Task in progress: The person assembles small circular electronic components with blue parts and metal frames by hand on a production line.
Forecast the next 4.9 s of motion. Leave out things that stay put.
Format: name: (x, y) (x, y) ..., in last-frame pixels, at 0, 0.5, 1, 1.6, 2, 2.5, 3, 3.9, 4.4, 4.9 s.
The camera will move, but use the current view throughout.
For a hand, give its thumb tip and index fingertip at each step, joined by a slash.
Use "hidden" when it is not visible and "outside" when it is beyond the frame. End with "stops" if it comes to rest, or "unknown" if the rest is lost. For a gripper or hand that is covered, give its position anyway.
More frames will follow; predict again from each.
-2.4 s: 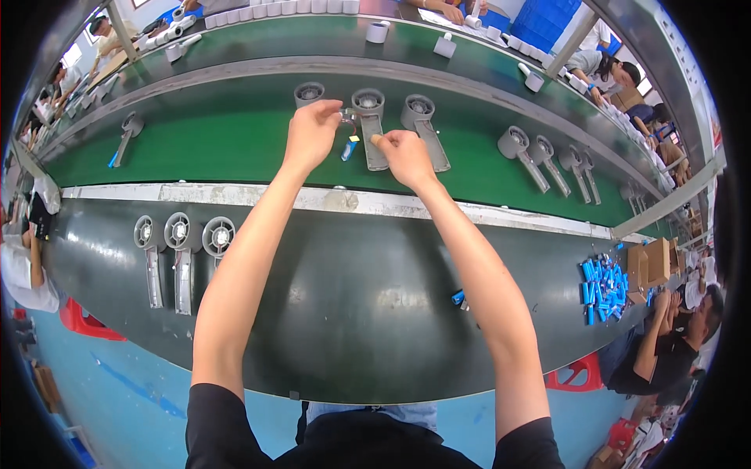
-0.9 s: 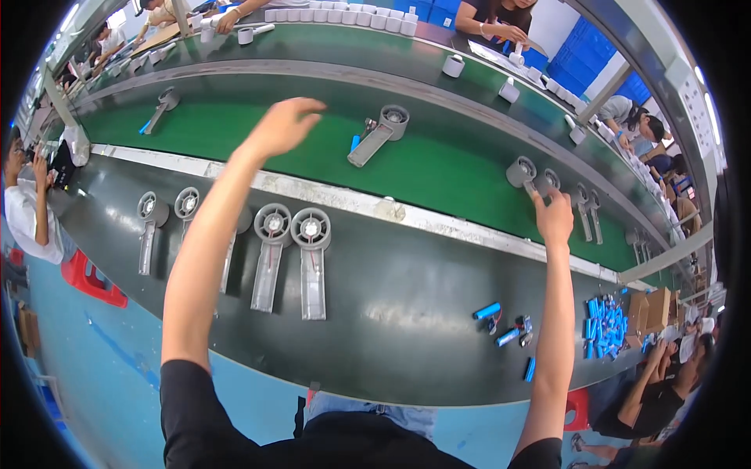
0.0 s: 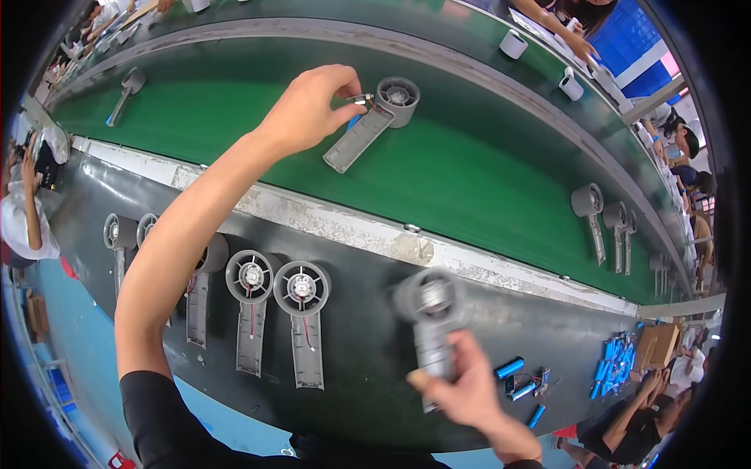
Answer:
gray fan housing: (433, 331) (295, 325) stops
gray fan housing: (591, 217) (591, 217) (575, 211) (393, 364) (404, 362) (405, 366) (412, 375) (360, 338) stops
gray fan housing: (616, 231) (616, 231) (616, 231) (616, 231) (616, 231) (616, 231) (581, 200) (430, 357) (430, 348) (408, 344)
gray fan housing: (120, 249) (120, 249) (120, 249) (120, 249) (120, 249) (120, 249) (120, 249) (109, 234) (103, 226) (101, 192)
blue battery with circuit board: (357, 114) (348, 124) (351, 110) (303, 97) (288, 81) (285, 79) hidden hidden hidden hidden
left hand: (356, 110)/(347, 96) (358, 158)/(350, 123) (362, 301)/(379, 232) (307, 94)/(310, 85) (298, 81)/(294, 74) (288, 82)/(287, 72) (434, 293)/(434, 259) (369, 305)/(363, 265) (97, 212)/(80, 181) (95, 191)/(98, 165)
right hand: (412, 373)/(435, 343) (407, 356)/(417, 334) (573, 227)/(565, 235) (386, 392)/(390, 380) (394, 388)/(400, 382) (396, 391)/(401, 381) (592, 241)/(592, 244) (427, 382)/(417, 361) (411, 386)/(408, 368) (511, 394)/(515, 385)

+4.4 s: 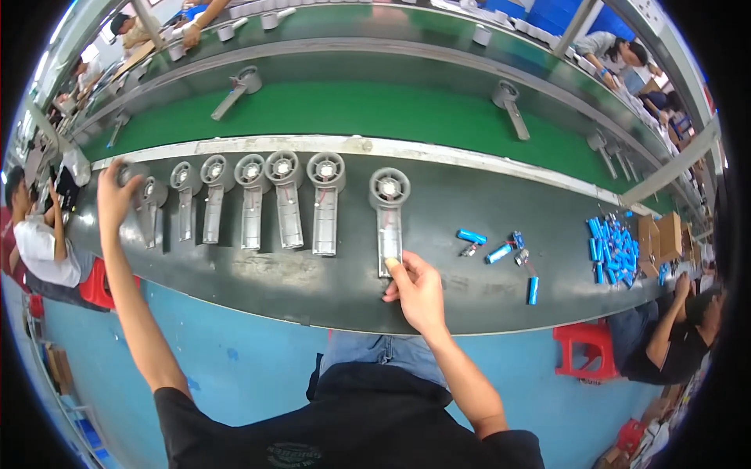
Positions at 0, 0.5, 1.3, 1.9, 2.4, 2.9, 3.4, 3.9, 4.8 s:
gray fan housing: (388, 215) (370, 211) stops
gray fan housing: (510, 108) (510, 108) (510, 108) (510, 108) (485, 138) (515, 151) (495, 168) (485, 193) (490, 221)
gray fan housing: (136, 193) (124, 195) (127, 203) (130, 212) stops
blue battery with circuit board: (472, 239) (472, 239) (479, 226) (488, 213) (575, 216) (583, 248) (589, 275) (593, 305) (479, 225)
left hand: (132, 181)/(119, 160) (119, 192)/(121, 173) (121, 200)/(121, 190) (470, 107)/(447, 113) (477, 171)/(472, 170) (471, 179)/(468, 175) (455, 197)/(453, 194) (464, 217)/(457, 216) (463, 222)/(469, 211)
right hand: (386, 259)/(384, 254) (487, 256)/(483, 240) (477, 221)/(477, 211) (491, 203)/(489, 198) (559, 240)/(559, 232) (426, 371)/(425, 366) (461, 350)/(460, 353) (586, 308)/(568, 328) (489, 226)/(465, 218)

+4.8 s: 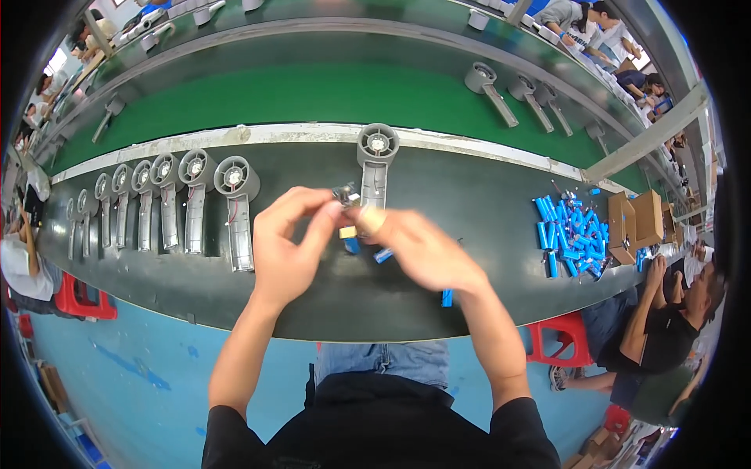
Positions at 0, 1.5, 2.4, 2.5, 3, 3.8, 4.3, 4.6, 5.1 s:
gray fan housing: (375, 170) (375, 170) (375, 170) (375, 170) (375, 170) (375, 170) (389, 199) (314, 89) (304, 71)
blue battery with circuit board: (349, 217) (362, 209) (370, 209) (369, 209) (365, 212) (375, 207) (359, 204) (285, 93) (270, 90)
left hand: (330, 214)/(335, 199) (366, 216)/(372, 203) (370, 226)/(376, 191) (370, 228)/(377, 194) (361, 231)/(376, 201) (361, 223)/(376, 199) (358, 199)/(369, 184) (283, 60)/(287, 64) (349, 37)/(334, 25)
right hand: (362, 218)/(346, 207) (387, 218)/(381, 215) (389, 203)/(383, 206) (389, 202)/(382, 205) (386, 209)/(382, 208) (386, 211)/(391, 205) (390, 226)/(405, 233) (317, 107)/(330, 121) (353, 96)/(364, 108)

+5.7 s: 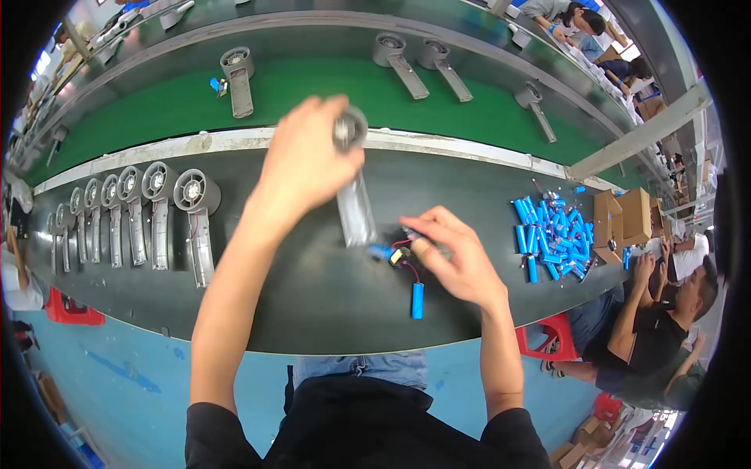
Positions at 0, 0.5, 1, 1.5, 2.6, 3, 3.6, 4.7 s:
gray fan housing: (351, 174) (344, 215) stops
blue battery with circuit board: (387, 250) (407, 256) (279, 228) (313, 224) (317, 222) (330, 222) (326, 228) (330, 231)
left hand: (349, 141)/(339, 101) (377, 249)/(396, 209) (310, 209)/(315, 206) (335, 225)/(336, 215) (310, 217)/(314, 200) (322, 229)/(325, 208) (323, 226)/(325, 204) (321, 235)/(335, 205)
right hand: (417, 247)/(405, 223) (415, 233)/(412, 189) (346, 231)/(342, 218) (350, 227)/(348, 215) (342, 224)/(336, 216) (346, 218)/(335, 213) (345, 223)/(336, 217) (349, 225)/(347, 217)

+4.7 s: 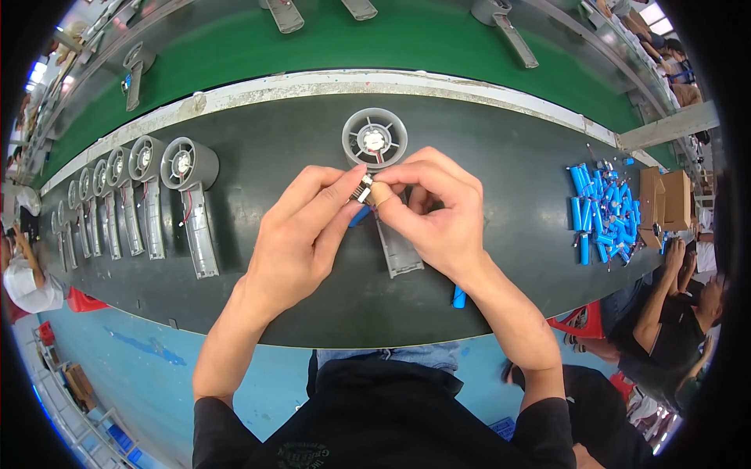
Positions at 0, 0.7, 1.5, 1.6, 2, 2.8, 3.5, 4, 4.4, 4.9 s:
gray fan housing: (384, 188) (384, 188) (378, 3) outside outside stops
gray fan housing: (283, 11) (283, 11) (283, 11) (283, 11) (210, 9) (243, 181) stops
gray fan housing: (358, 7) (358, 7) (358, 7) (358, 7) outside (424, 190) stops
blue battery with circuit board: (360, 206) (354, 214) (362, 14) (360, 10) (338, 11) (255, 23) stops
blue battery with circuit board: (459, 297) (459, 297) (459, 297) (459, 297) (459, 297) (432, 258) (468, 276) (371, 178) (389, 174) (316, 195)
left hand: (348, 206)/(366, 167) (345, 212)/(364, 178) outside outside (244, 15)/(200, 7) (279, 206)/(242, 154) (418, 237)/(422, 195) (367, 174)/(372, 162) (382, 182)/(383, 156) (381, 197)/(409, 174)
right hand: (383, 192)/(380, 182) (381, 192)/(380, 184) (391, 26)/(403, 38) (386, 15)/(397, 26) (287, 12)/(308, 19) (422, 240)/(430, 215) (470, 253)/(474, 225) (413, 205)/(407, 181) (409, 186)/(406, 169) (416, 184)/(417, 171)

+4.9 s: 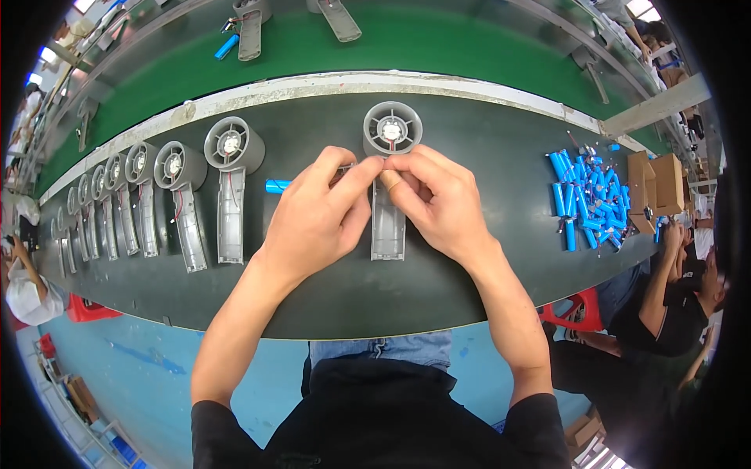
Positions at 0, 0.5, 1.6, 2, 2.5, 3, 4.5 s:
gray fan housing: (336, 15) (336, 15) (336, 15) (336, 15) (336, 15) (336, 15) (167, 60)
blue battery with circuit board: (287, 185) (334, 172) (369, 182) (365, 184) (365, 186) (356, 192) (235, 50)
left hand: (356, 190)/(380, 166) (357, 171)/(358, 173) (356, 196)/(371, 165) (357, 194)/(373, 169) (357, 202)/(367, 174) (356, 204)/(365, 171) (182, 34)/(171, 23)
right hand: (389, 177)/(390, 164) (386, 180)/(379, 167) (383, 180)/(376, 171) (387, 180)/(377, 177) (378, 186)/(379, 176) (379, 184)/(385, 178) (479, 89)/(477, 95)

